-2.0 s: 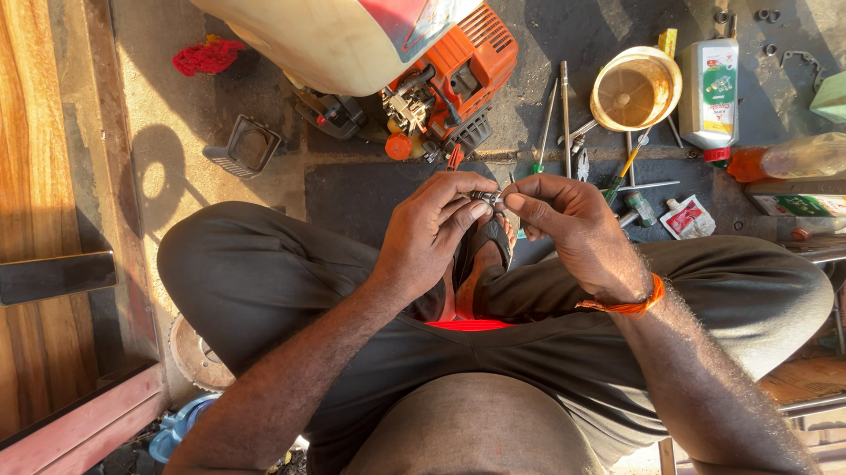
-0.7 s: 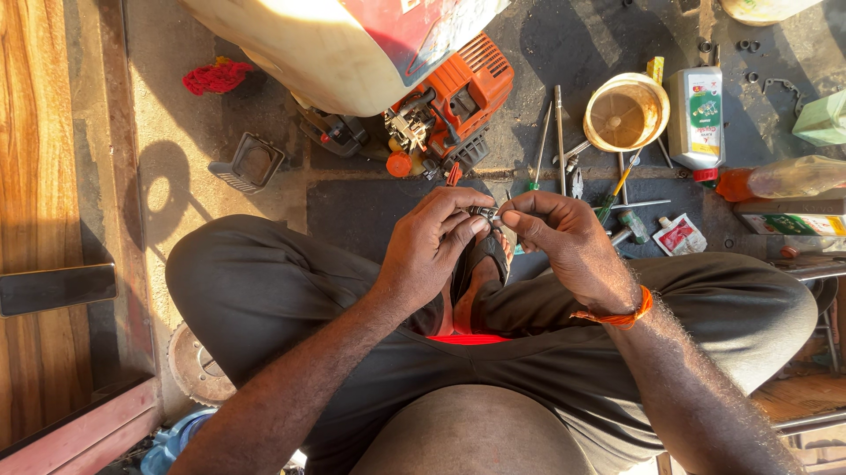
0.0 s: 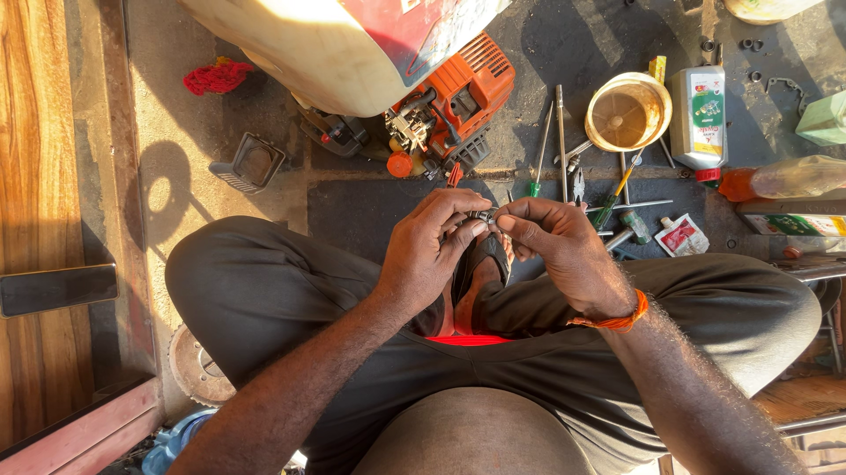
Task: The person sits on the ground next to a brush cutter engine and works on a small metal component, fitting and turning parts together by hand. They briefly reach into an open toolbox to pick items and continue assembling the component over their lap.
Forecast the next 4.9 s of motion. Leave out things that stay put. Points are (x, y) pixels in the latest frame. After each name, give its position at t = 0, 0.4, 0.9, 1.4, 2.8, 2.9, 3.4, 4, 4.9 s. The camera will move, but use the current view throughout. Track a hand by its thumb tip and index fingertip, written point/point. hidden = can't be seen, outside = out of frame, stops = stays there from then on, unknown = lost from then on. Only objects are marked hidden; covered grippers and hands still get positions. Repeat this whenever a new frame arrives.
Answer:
spark plug: (480, 216) (478, 216) (484, 212) (483, 214) (484, 199) (485, 198) (471, 186) (468, 183) (482, 201)
thin metal strip: (501, 210) (501, 209) (508, 204) (506, 205) (505, 196) (504, 196) (510, 192) (517, 187) (502, 199)
left hand: (480, 230)/(483, 206) (477, 228)/(480, 205) (478, 222)/(482, 203) (479, 226)/(484, 206) (482, 210)/(487, 190) (482, 209)/(487, 190) (473, 195)/(475, 180) (465, 193)/(475, 174) (477, 213)/(484, 194)
right hand: (504, 221)/(492, 228) (504, 218)/(491, 225) (512, 214)/(502, 216) (507, 217)/(495, 220) (508, 197)/(502, 207) (513, 193)/(507, 201) outside (530, 193)/(519, 196) (518, 209)/(513, 202)

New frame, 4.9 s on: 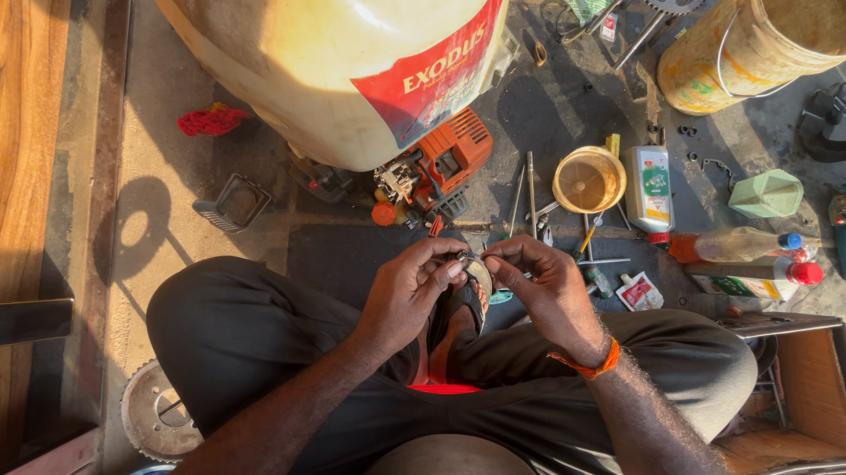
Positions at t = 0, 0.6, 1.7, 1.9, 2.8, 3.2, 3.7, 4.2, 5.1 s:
spark plug: (460, 257) (454, 258) (455, 265) (437, 247) (450, 270) (450, 271) (454, 268) (459, 277) (462, 277)
thin metal strip: (478, 256) (475, 257) (471, 265) (470, 262) (466, 267) (466, 270) (469, 265) (472, 258) (475, 256)
left hand: (455, 267)/(462, 251) (458, 270)/(463, 251) (457, 267)/(462, 257) (443, 258)/(451, 246) (440, 255)/(451, 269) (441, 254)/(452, 268) (446, 252)/(456, 266) (453, 261)/(472, 269) (456, 267)/(477, 267)
right hand: (493, 266)/(488, 259) (487, 269)/(488, 255) (478, 279)/(474, 264) (481, 274)/(480, 260) (476, 282)/(477, 265) (474, 283)/(473, 267) (479, 274)/(479, 263) (486, 274)/(482, 257) (485, 269)/(487, 255)

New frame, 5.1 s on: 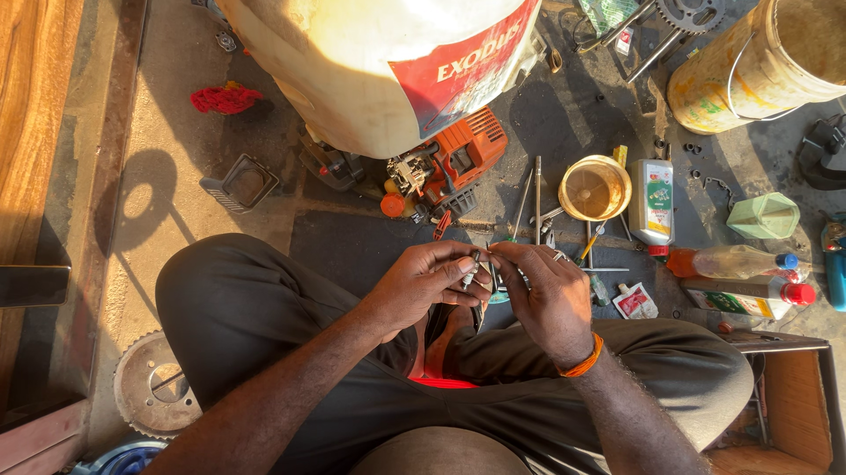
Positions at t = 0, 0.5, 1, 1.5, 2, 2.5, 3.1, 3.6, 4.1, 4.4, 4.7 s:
spark plug: (471, 270) (472, 270) (468, 266) (462, 275) (469, 267) (470, 274) (470, 273) (467, 279) (479, 255) (475, 281) (477, 247)
thin metal strip: (486, 249) (485, 249) (480, 249) (487, 244) (493, 239) (484, 251) (479, 251) (487, 249) (496, 237) (753, 168) (796, 175)
left hand: (466, 260)/(485, 262) (467, 260)/(484, 262) (464, 257)/(478, 258) (459, 261)/(466, 270) (472, 269)/(468, 264) (473, 269)/(471, 266) (470, 268)/(470, 265) (468, 262)/(468, 266) (475, 243)/(483, 257) (478, 264)/(480, 272) (475, 225)/(480, 225)
right hand: (496, 263)/(498, 249) (495, 263)/(495, 252) (488, 264)/(488, 249) (514, 251)/(510, 236) (503, 253)/(506, 241) (492, 265)/(496, 252) (491, 269)/(489, 255) (483, 275)/(480, 254) (505, 250)/(510, 235) (733, 178)/(736, 188) (837, 238)/(843, 257)

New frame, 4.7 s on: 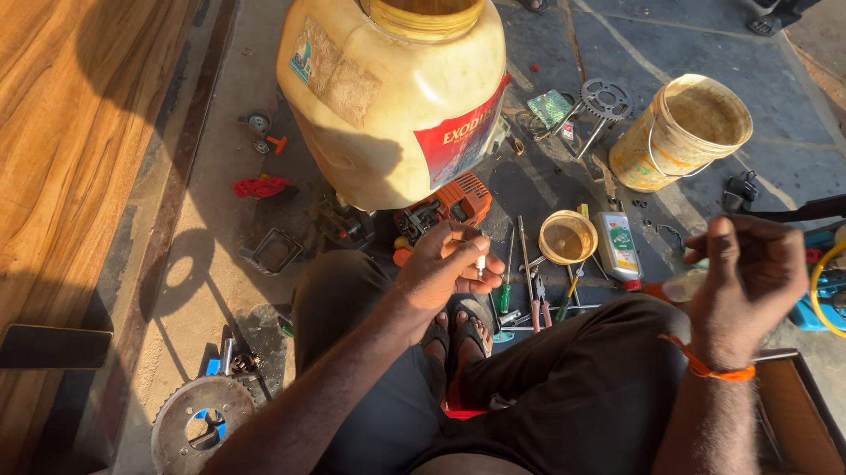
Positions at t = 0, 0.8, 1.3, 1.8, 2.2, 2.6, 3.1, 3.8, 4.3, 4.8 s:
spark plug: (481, 260) (477, 186) (501, 189) (506, 224) (505, 230) (509, 229) (505, 219) (508, 215) stops
thin metal strip: (679, 188) (760, 169) (611, 200) (522, 219) (523, 219) (523, 226) (523, 236) (519, 230) (517, 222) (517, 223)
left hand: (478, 241)/(481, 246) (493, 164)/(492, 167) (505, 185)/(518, 189) (502, 218)/(521, 227) (506, 231)/(515, 237) (510, 230)/(515, 235) (508, 223)/(516, 217) (509, 220)/(516, 218) (511, 217)/(514, 215) (509, 217)/(506, 216)
right hand: (716, 224)/(725, 237) (756, 192)/(761, 198) (564, 176)/(566, 158) (537, 225)/(541, 207) (536, 230)/(541, 212) (539, 240)/(543, 221) (547, 242)/(532, 238) (537, 233)/(526, 231) stops

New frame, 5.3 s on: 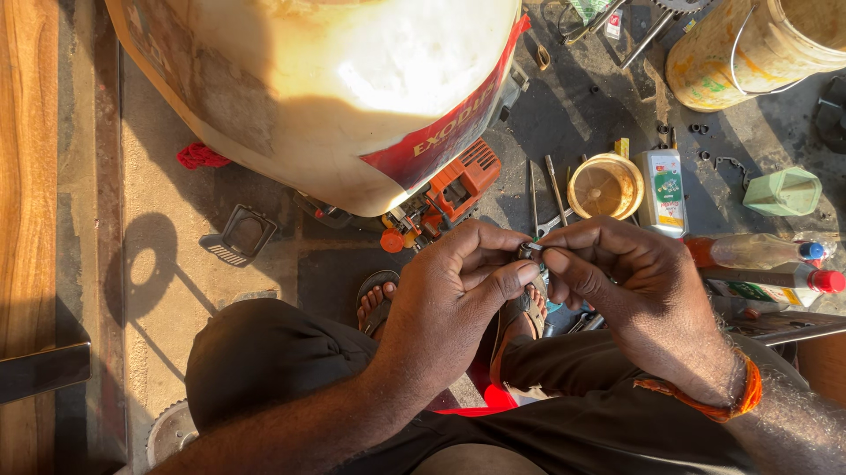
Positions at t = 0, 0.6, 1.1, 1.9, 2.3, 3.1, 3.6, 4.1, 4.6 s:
thin metal strip: (537, 247) (536, 249) (536, 253) (536, 252) (535, 245) (538, 252) (539, 261) stops
right hand: (560, 265)/(543, 256) (562, 266)/(542, 254) (559, 267)/(542, 256) (555, 268)/(541, 256) (559, 254)/(535, 254) (568, 257)/(541, 255) (564, 264)/(544, 274) stops

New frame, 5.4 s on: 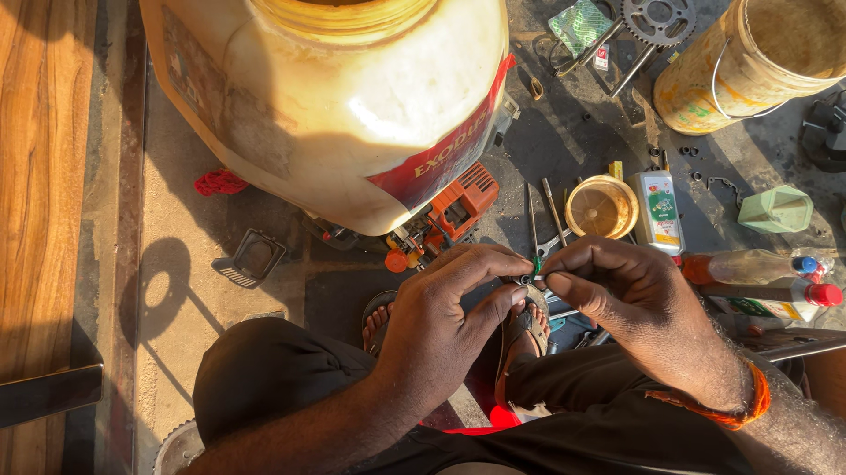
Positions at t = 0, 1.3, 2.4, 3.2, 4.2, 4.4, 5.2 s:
right hand: (564, 287)/(547, 282) (555, 291)/(543, 300) (566, 292)/(548, 298) (565, 293)/(544, 291) (560, 298)/(539, 283) stops

